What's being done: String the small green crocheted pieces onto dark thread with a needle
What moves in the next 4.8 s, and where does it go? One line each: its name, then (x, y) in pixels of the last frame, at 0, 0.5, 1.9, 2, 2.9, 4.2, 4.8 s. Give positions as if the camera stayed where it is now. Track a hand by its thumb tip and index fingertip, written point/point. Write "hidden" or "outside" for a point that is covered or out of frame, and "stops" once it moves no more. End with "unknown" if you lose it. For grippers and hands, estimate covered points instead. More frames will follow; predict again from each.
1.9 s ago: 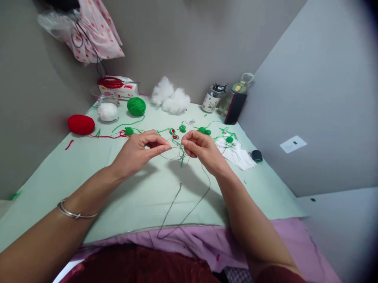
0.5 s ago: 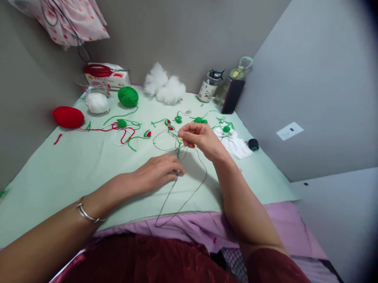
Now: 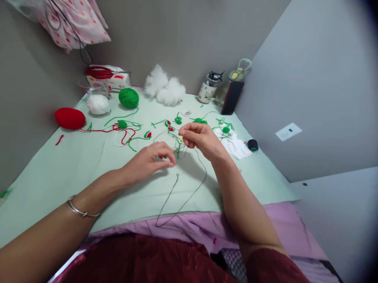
dark thread: (190, 198) (190, 198) (184, 203) (185, 196) (181, 187) (186, 187) (187, 188)
left hand: (174, 162)/(173, 165) (171, 153)/(171, 157) (160, 139)/(158, 141) (157, 137)/(155, 138) (138, 126)/(138, 120) (157, 145)/(159, 151) (155, 144)/(156, 149)
right hand: (178, 132)/(181, 136) (178, 131)/(180, 136) (175, 129)/(176, 134) (169, 134)/(171, 139) (163, 141)/(167, 145) (162, 153)/(161, 157) (157, 155)/(162, 159)

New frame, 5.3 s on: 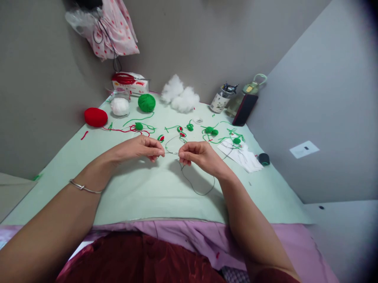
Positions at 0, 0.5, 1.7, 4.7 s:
dark thread: (198, 193) (198, 193) (199, 192) (208, 183)
left hand: (166, 154)/(163, 157) (170, 151)/(168, 154) (169, 144)/(164, 149) (133, 135)/(133, 138)
right hand: (178, 154)/(179, 158) (177, 158)/(177, 162) (185, 144)/(185, 150) unknown

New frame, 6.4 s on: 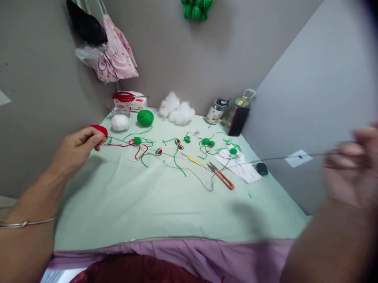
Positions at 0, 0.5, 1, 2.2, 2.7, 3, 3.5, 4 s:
dark thread: (210, 189) (235, 191) (209, 204) (180, 187) (179, 186) (179, 187) (220, 199) (178, 188)
left hand: (103, 137)/(101, 143) (100, 153)/(91, 154) (148, 159)/(147, 161) (169, 170)/(165, 172) (157, 163)/(145, 164) (154, 166)/(154, 165) (163, 161)/(163, 166) (166, 173)/(162, 175)

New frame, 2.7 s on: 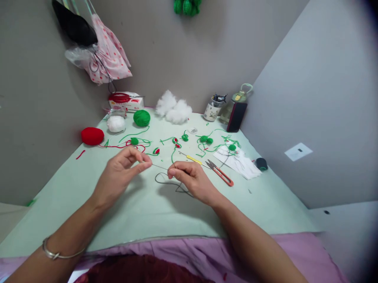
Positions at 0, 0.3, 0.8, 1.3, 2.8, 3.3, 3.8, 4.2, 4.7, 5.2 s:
dark thread: (175, 186) (175, 186) (217, 196) (175, 187) (189, 196) (174, 190) (173, 190) (167, 190) stops
sewing needle: hidden hidden hidden hidden (203, 143) (195, 144) (185, 145) (177, 146) (179, 153) (180, 153)
small green crocheted ball: (135, 141) (135, 141) (135, 141) (135, 141) (135, 141) (135, 141) (136, 141) (138, 139) (165, 151) (165, 154)
left hand: (152, 163)/(141, 165) (149, 166)/(149, 165) (158, 161)/(159, 166) (162, 172)/(158, 174) (101, 149)/(100, 148) (127, 151)/(129, 151) (137, 137)/(136, 137) (142, 141)/(140, 135) (164, 147)/(167, 146) (165, 153)/(163, 147)
right hand: (168, 171)/(170, 183) (170, 167)/(172, 179) (162, 177)/(160, 183) (166, 170)/(166, 181) (207, 135)/(203, 139) (203, 141)/(198, 142) (195, 133)/(190, 135) (179, 145)/(180, 149) (185, 143)/(184, 147) (182, 143)/(180, 148)

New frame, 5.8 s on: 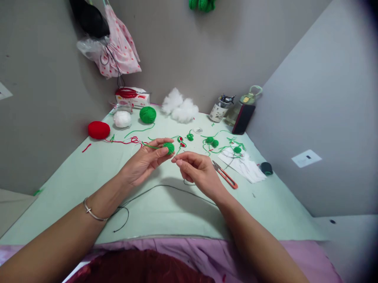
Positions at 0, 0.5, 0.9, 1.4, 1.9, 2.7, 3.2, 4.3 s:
small green crocheted ball: (169, 149) (171, 152) (172, 150) (171, 151) (172, 149) (172, 152) (175, 156) (177, 160)
left hand: (171, 148)/(172, 142) (176, 158)/(174, 146) (168, 144)/(166, 150) (153, 131)/(148, 138) (173, 154)/(174, 147) (173, 155)/(175, 148) (176, 159)/(176, 152) (179, 164)/(179, 154)
right hand: (176, 160)/(173, 163) (175, 160)/(174, 165) (177, 158)/(176, 161) (178, 157)/(177, 160) (178, 158)/(175, 157) (177, 161)/(175, 161) (177, 162)/(177, 163) (181, 163)/(177, 155)

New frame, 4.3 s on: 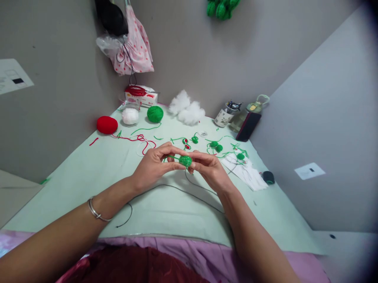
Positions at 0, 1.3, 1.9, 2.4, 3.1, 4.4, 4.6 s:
dark thread: (172, 187) (175, 188) (178, 189) (152, 187) (149, 184) (192, 182) (202, 175)
sewing needle: hidden hidden (188, 159) (187, 158) (186, 156) (184, 162) (197, 150)
small green crocheted ball: (185, 161) (182, 159) (185, 165) (165, 143) (175, 155) (175, 156) (178, 159)
left hand: (187, 166)/(188, 156) (185, 161)/(188, 157) (187, 166)/(188, 166) (167, 138)/(173, 143) (176, 151)/(183, 150) (176, 151)/(180, 153) (179, 155)/(182, 154)
right hand: (189, 165)/(185, 157) (188, 159)/(184, 155) (189, 156)/(189, 159) (270, 143)/(282, 150) (191, 159)/(185, 167) (192, 163)/(185, 174) (209, 148)/(202, 154)

